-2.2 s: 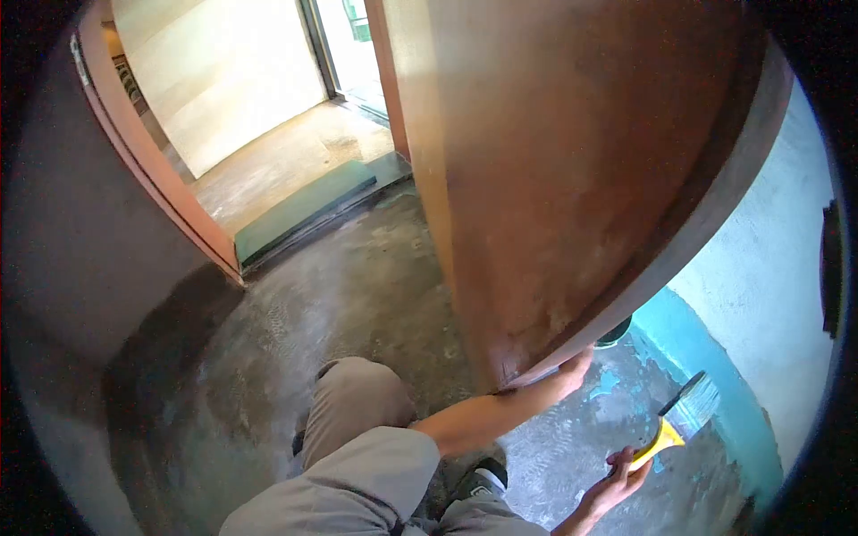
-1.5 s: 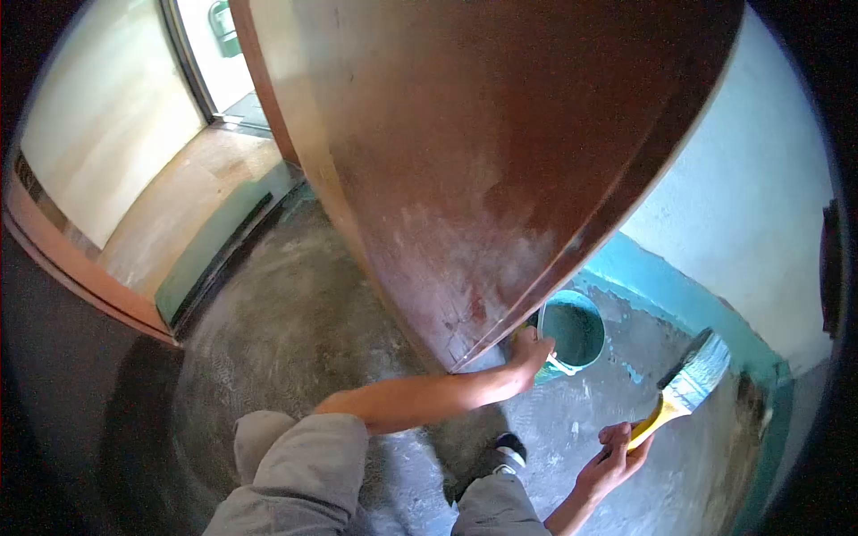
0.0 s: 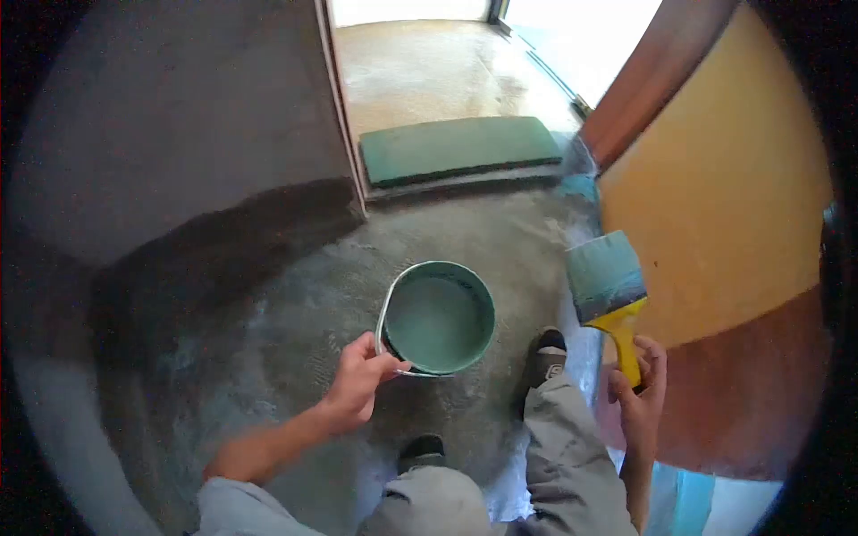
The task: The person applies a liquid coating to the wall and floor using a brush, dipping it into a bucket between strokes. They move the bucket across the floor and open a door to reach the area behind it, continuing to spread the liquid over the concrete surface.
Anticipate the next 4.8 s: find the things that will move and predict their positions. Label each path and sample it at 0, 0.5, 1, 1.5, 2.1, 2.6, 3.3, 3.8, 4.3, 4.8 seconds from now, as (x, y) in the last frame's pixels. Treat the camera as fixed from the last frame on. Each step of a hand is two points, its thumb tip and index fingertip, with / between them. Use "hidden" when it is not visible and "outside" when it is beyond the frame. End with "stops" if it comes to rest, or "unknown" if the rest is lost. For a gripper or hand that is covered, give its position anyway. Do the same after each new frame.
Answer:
yellow-handled paint brush: (617, 316) (492, 250) (432, 230) (439, 243) (471, 226) (398, 275) (451, 245) (486, 237) (596, 199) (595, 196)
green bucket of coating: (437, 318) (371, 314) (379, 307) stops
left hand: (403, 362)/(386, 361) (355, 364)/(342, 364) (301, 371)/(292, 368) (212, 41)/(178, 33) (271, 5)/(246, 11) (307, 37)/(253, 14) (295, 50)/(254, 14) (250, 72)/(224, 49) (216, 87)/(185, 75) (203, 94)/(173, 82)
right hand: (614, 378)/(634, 346) (548, 299)/(540, 275) (461, 269)/(457, 254) (472, 248)/(461, 236) (516, 217)/(502, 212) (403, 279)/(406, 259) (480, 217)/(463, 237) (528, 232)/(514, 238) (609, 212)/(607, 211) (607, 208)/(606, 207)

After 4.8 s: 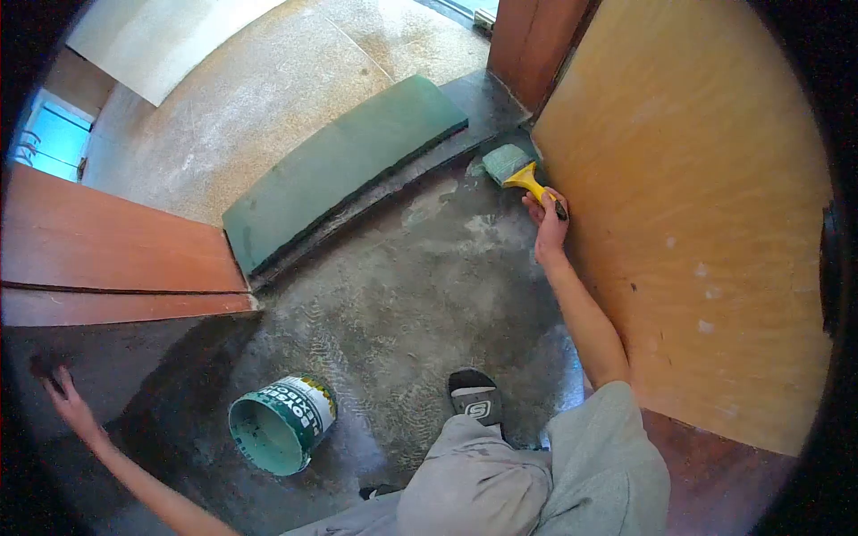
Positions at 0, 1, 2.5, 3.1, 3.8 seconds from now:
yellow-handled paint brush: (523, 177) (522, 163) (475, 184) (486, 179) (389, 245)
right hand: (546, 193)/(545, 188) (532, 179)/(538, 176) (492, 195)/(493, 188) (511, 184)/(507, 181) (416, 247)/(415, 239)

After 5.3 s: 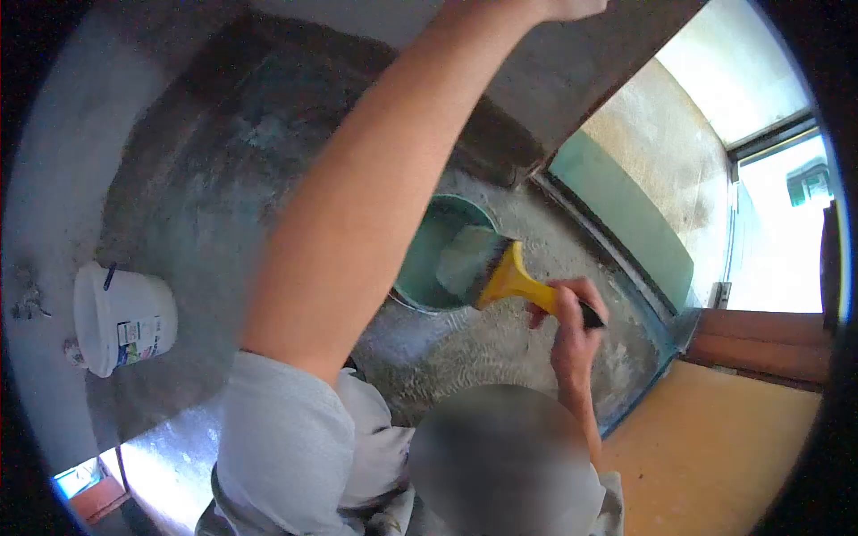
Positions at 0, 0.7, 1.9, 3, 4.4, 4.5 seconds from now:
yellow-handled paint brush: hidden (496, 266) (505, 300) (622, 322) (645, 333) (639, 325)

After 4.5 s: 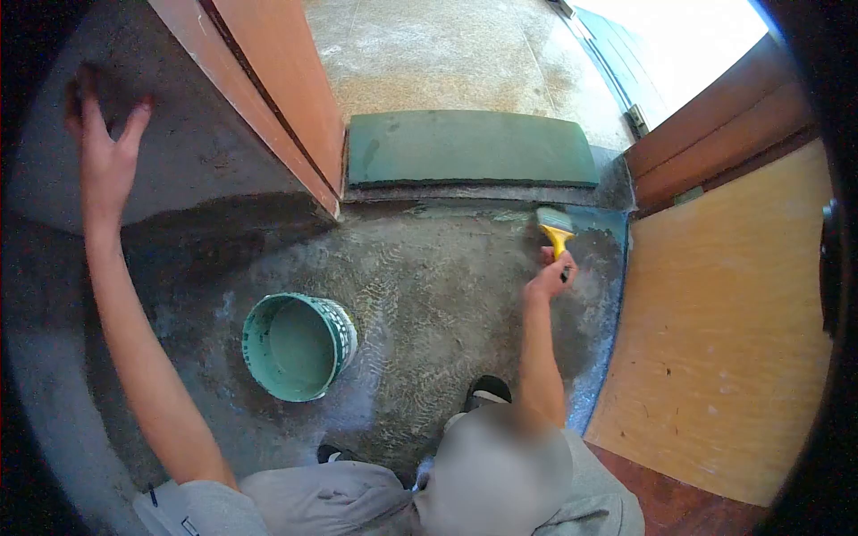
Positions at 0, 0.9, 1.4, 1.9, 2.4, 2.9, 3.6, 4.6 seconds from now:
yellow-handled paint brush: (556, 234) (579, 232) (553, 231) (414, 241) (563, 262) (336, 345) (281, 354) (440, 248)
left hand: (140, 94)/(92, 64) (132, 101)/(95, 72) (141, 91)/(92, 70) (140, 97)/(91, 74) (148, 100)/(73, 89) (127, 122)/(67, 100) (115, 132)/(74, 92) (136, 120)/(77, 88)
right hand: (564, 250)/(562, 250) (598, 246)/(592, 247) (565, 245)/(564, 246) (442, 248)/(438, 249) (582, 274)/(572, 273) (381, 361)/(381, 346) (296, 333)/(298, 333) (455, 268)/(462, 263)

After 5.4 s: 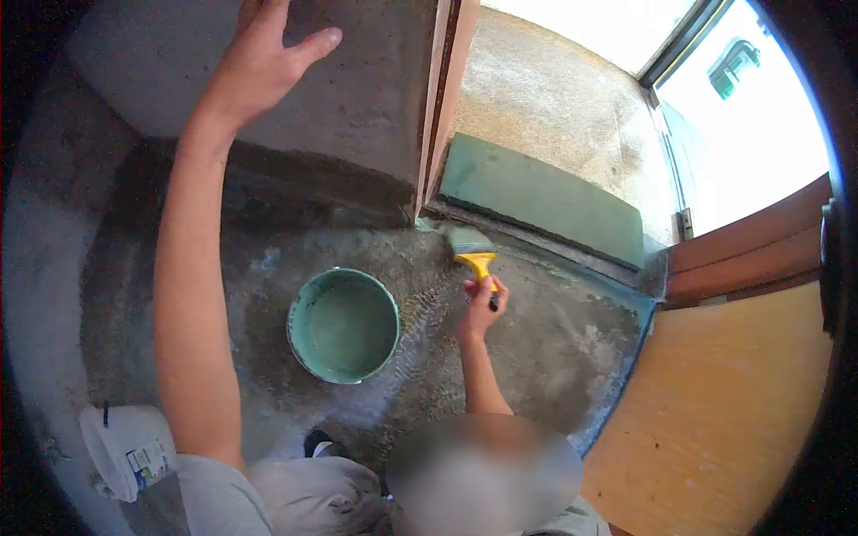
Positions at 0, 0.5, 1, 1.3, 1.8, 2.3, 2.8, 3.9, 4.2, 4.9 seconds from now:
yellow-handled paint brush: (475, 260) (484, 263) (441, 249) (440, 250) (450, 256) (454, 243) (453, 250) (436, 250) (461, 258) (436, 250)
right hand: (490, 279)/(489, 276) (483, 279)/(489, 279) (454, 266)/(457, 262) (457, 264)/(457, 260) (474, 263)/(473, 256) (478, 252)/(476, 247) (472, 263)/(473, 259) (448, 270)/(450, 269) (474, 282)/(471, 280) (444, 268)/(447, 268)

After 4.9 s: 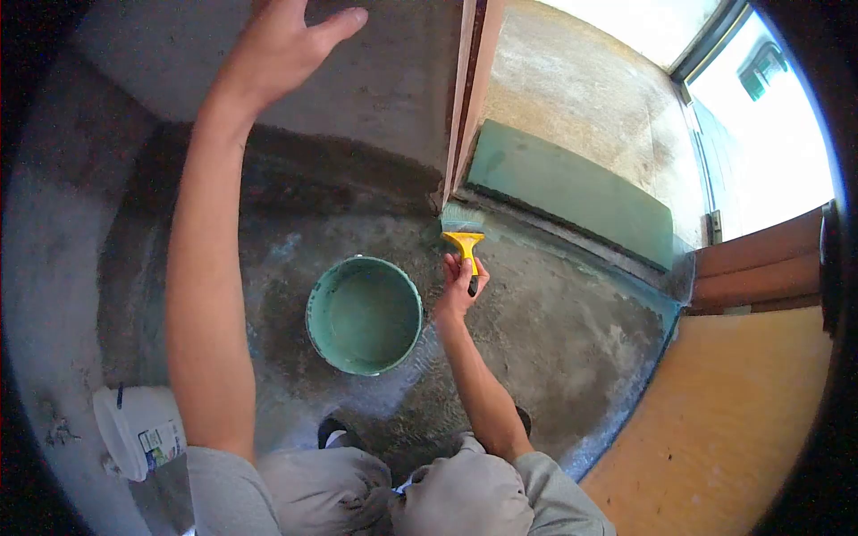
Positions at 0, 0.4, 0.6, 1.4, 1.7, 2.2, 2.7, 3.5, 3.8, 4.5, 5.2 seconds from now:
yellow-handled paint brush: (464, 240) (464, 239) (474, 246) (463, 239) (462, 233) (466, 243) (467, 241) (477, 241) (476, 237) (493, 244) (511, 250)
right hand: (470, 259)/(474, 259) (475, 256)/(475, 257) (482, 270)/(480, 268) (465, 251)/(470, 254) (468, 237)/(470, 242) (460, 251)/(471, 253) (481, 258)/(481, 253) (497, 256)/(495, 247) (500, 249)/(496, 242) (509, 264)/(510, 259) (512, 271)/(516, 267)

